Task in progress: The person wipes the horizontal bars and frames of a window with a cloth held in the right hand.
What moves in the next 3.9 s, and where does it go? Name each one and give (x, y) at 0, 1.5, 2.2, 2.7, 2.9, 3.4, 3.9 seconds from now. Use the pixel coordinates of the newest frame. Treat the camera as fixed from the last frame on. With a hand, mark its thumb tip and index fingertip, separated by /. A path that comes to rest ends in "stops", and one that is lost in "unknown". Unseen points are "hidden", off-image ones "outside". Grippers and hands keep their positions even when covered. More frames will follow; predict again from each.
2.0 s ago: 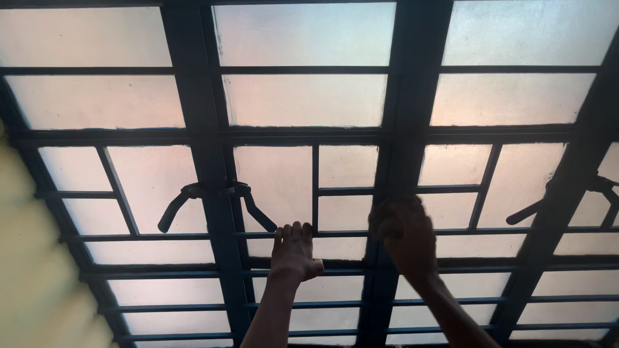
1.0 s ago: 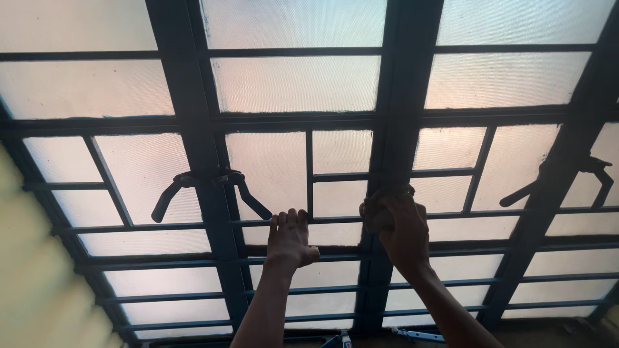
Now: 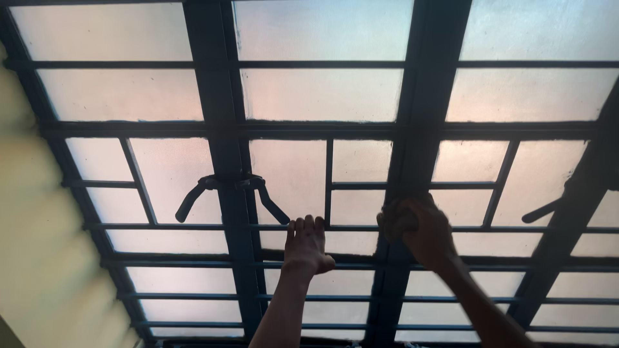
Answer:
dark cleaning cloth: (398, 217) (301, 178) (306, 206) (299, 194) (311, 219) (312, 216) (266, 246)
left hand: (324, 267)/(316, 222) (307, 192)/(287, 171) (299, 221)/(295, 190) (292, 201)/(294, 179) (297, 231)/(304, 200) (307, 224)/(304, 203) (260, 260)/(257, 234)
right hand: (405, 227)/(400, 205) (362, 232)/(360, 226) stops

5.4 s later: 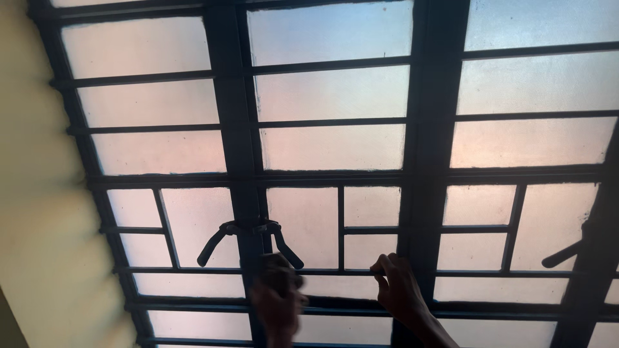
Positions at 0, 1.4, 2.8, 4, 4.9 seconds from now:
dark cleaning cloth: (280, 276) (239, 277) (357, 281) (383, 278) (363, 286)
left hand: (288, 275)/(267, 271) (250, 279)/(226, 276) (353, 274)/(372, 275) (313, 304)/(310, 271) (316, 306)/(312, 272)
right hand: (378, 279)/(374, 270) (377, 280)/(374, 272) (359, 300)/(366, 273) (395, 277)/(401, 269) (352, 288)/(365, 269)

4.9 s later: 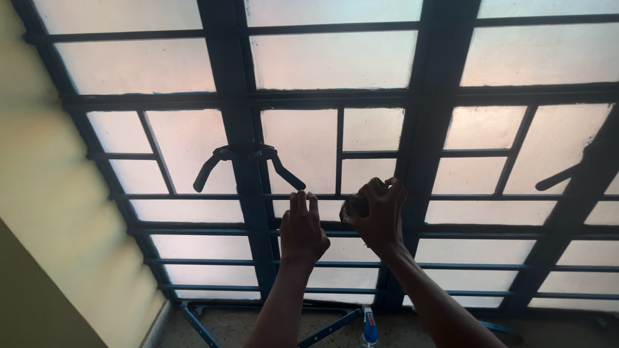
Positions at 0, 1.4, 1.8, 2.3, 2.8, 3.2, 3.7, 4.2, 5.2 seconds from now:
dark cleaning cloth: (358, 208) (381, 208) (378, 201) (386, 198) (392, 192) (361, 193) (402, 202) (355, 212) (355, 173)
left hand: (312, 226)/(309, 195) (316, 228)/(310, 195) (310, 231)/(309, 195) (314, 231)/(310, 195) (314, 235)/(313, 195) (317, 234)/(313, 195) (314, 235)/(313, 195) (326, 219)/(316, 194) (370, 185)/(363, 165)
right hand: (348, 210)/(361, 193) (387, 208)/(388, 185) (373, 209)/(375, 187) (373, 201)/(381, 188) (383, 202)/(389, 188) (345, 199)/(352, 185) (396, 200)/(400, 185) (350, 200)/(354, 179) (408, 193)/(421, 196)

